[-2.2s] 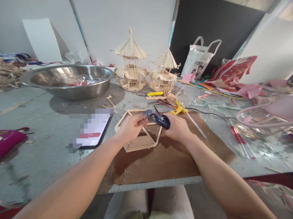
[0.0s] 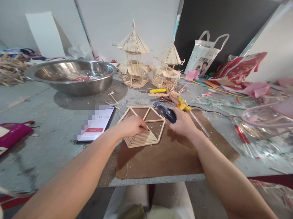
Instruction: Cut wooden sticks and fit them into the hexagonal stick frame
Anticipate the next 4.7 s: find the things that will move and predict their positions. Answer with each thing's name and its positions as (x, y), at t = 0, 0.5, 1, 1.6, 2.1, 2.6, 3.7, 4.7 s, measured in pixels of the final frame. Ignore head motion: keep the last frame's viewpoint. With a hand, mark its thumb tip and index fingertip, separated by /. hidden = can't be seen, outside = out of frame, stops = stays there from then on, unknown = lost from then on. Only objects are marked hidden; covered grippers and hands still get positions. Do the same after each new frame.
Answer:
dark blue cutting shears: (167, 113) (166, 113) (160, 115) (160, 115) (161, 115) (160, 116) (162, 114) (163, 122)
short wooden stick: (146, 130) (148, 119) (148, 115) (148, 117) (148, 118) (149, 118) (154, 119) (151, 122)
left hand: (146, 131)/(148, 132) (150, 122)/(153, 118) (154, 120)/(150, 125) (155, 119)/(148, 125) (154, 121)/(151, 124) (154, 122)/(151, 124) (155, 122)/(155, 124) (153, 124)/(151, 126)
right hand: (168, 120)/(168, 110) (169, 121)/(167, 110) (166, 123)/(164, 111) (166, 122)/(166, 113) (167, 123)/(167, 114) (166, 123)/(167, 117) (167, 121)/(168, 115) (163, 128)/(160, 121)

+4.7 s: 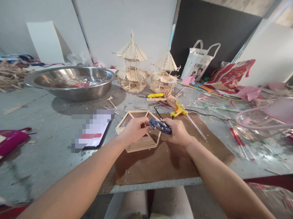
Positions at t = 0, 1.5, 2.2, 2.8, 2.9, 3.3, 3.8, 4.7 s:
dark blue cutting shears: (162, 126) (159, 119) (160, 119) (170, 112) (170, 112) (160, 119) stops
short wooden stick: (149, 127) (148, 123) (152, 123) (152, 122) (152, 122) (149, 121) (147, 122) (151, 124)
right hand: (162, 133)/(158, 125) (166, 127)/(165, 118) (165, 126)/(167, 121) (170, 120)/(171, 111) (170, 120)/(171, 111) (166, 127)/(164, 116) (165, 128)/(165, 117) (165, 127)/(166, 121)

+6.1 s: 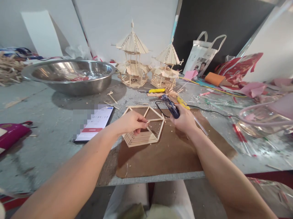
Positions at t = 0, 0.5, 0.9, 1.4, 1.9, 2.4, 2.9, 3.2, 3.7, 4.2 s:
dark blue cutting shears: (172, 107) (172, 107) (172, 107) (172, 108) (171, 108) (171, 108) (173, 107) (174, 106) (191, 97) (204, 110)
short wooden stick: (147, 122) (146, 123) (145, 122) (148, 127) (147, 130) (146, 130) (146, 131) (146, 130) (146, 129) (145, 118)
left hand: (149, 127)/(147, 128) (148, 128)/(148, 128) (148, 127)/(150, 124) (148, 129)/(145, 129) (146, 132)/(147, 132) (145, 131)/(148, 133) (145, 131)/(148, 133) (144, 131)/(147, 132) (144, 128)/(148, 129) (145, 120)/(149, 119)
right hand: (171, 116)/(172, 108) (171, 116)/(171, 108) (171, 116)/(171, 108) (171, 116)/(171, 108) (171, 116)/(171, 108) (170, 117)/(171, 109) (172, 116)/(172, 108) (173, 115)/(173, 106) (187, 106)/(190, 99) (199, 114)/(211, 114)

